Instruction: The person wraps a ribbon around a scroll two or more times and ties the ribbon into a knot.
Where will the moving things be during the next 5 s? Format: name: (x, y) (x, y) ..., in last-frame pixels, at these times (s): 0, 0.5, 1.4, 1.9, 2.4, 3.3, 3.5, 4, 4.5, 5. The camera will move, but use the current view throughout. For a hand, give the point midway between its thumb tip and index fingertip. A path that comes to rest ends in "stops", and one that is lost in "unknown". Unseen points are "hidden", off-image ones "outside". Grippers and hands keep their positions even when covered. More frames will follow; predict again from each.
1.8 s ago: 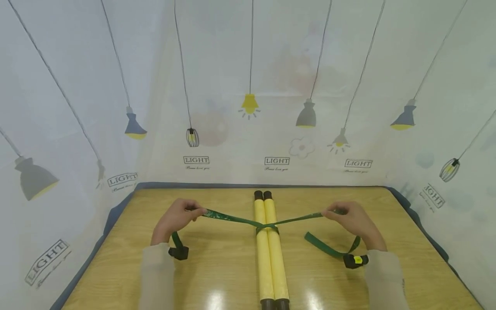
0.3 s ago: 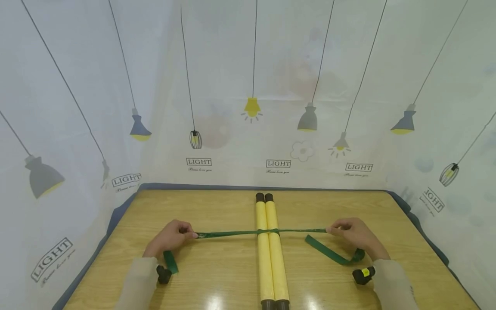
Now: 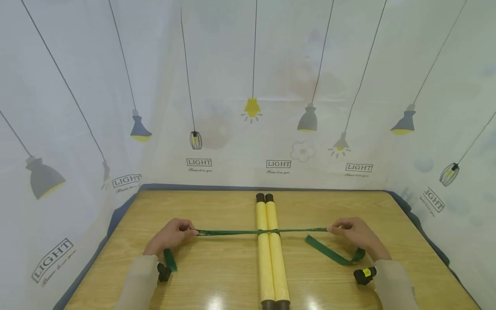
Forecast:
left hand: (200, 230) (192, 227) (168, 234) (187, 228) (227, 234) (240, 236) stops
right hand: (325, 225) (341, 222) (382, 223) (379, 221) unknown

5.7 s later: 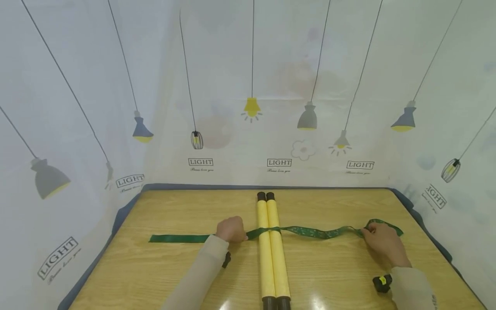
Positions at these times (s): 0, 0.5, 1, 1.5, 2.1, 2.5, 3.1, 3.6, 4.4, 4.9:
left hand: (244, 235) (243, 231) (249, 228) (253, 220) (260, 220) (263, 220) (263, 220) (261, 217) (259, 209) (254, 205)
right hand: (360, 231) (357, 228) (351, 215) (337, 201) (308, 194) (285, 191) (264, 202) (268, 205) (261, 215) (262, 218)

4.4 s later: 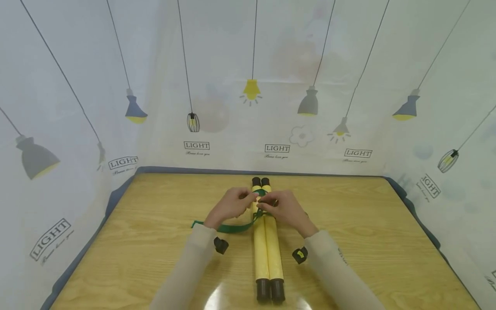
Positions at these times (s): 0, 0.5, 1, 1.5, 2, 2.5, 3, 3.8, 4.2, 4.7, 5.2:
left hand: (256, 197) (251, 192) (251, 197) (246, 196) (246, 203) (261, 216) (278, 225) (263, 209) stops

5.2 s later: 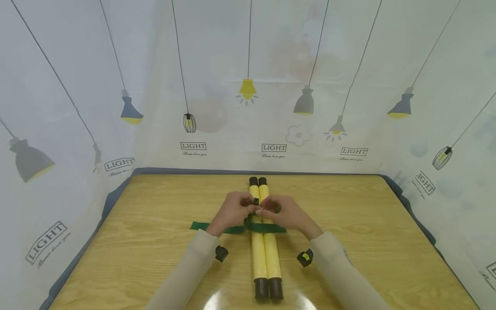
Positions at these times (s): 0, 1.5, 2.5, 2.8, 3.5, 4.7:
left hand: (259, 205) (253, 205) (246, 202) (242, 201) (241, 199) (263, 219)
right hand: (259, 208) (296, 223) (326, 238) (332, 244) (336, 237) (281, 205)

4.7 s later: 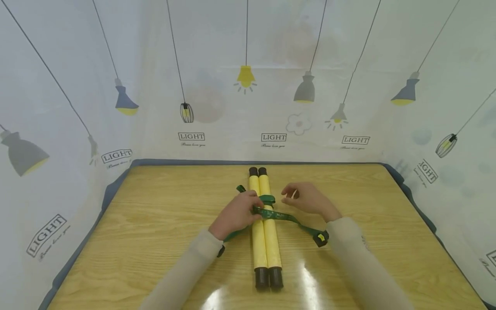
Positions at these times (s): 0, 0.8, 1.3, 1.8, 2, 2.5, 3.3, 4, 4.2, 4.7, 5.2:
green ribbon: (265, 212) (264, 206) (263, 201) (262, 201) (262, 201) (262, 200) (261, 201) stops
left hand: (263, 211) (262, 206) (262, 199) (258, 196) (259, 195) (259, 195) (246, 191) (237, 193) (236, 195) (233, 201) (232, 200)
right hand: (281, 196) (266, 197) (264, 193) (264, 192) (264, 193) (265, 192) (269, 193) (288, 193) (292, 195) (300, 198) (301, 198)

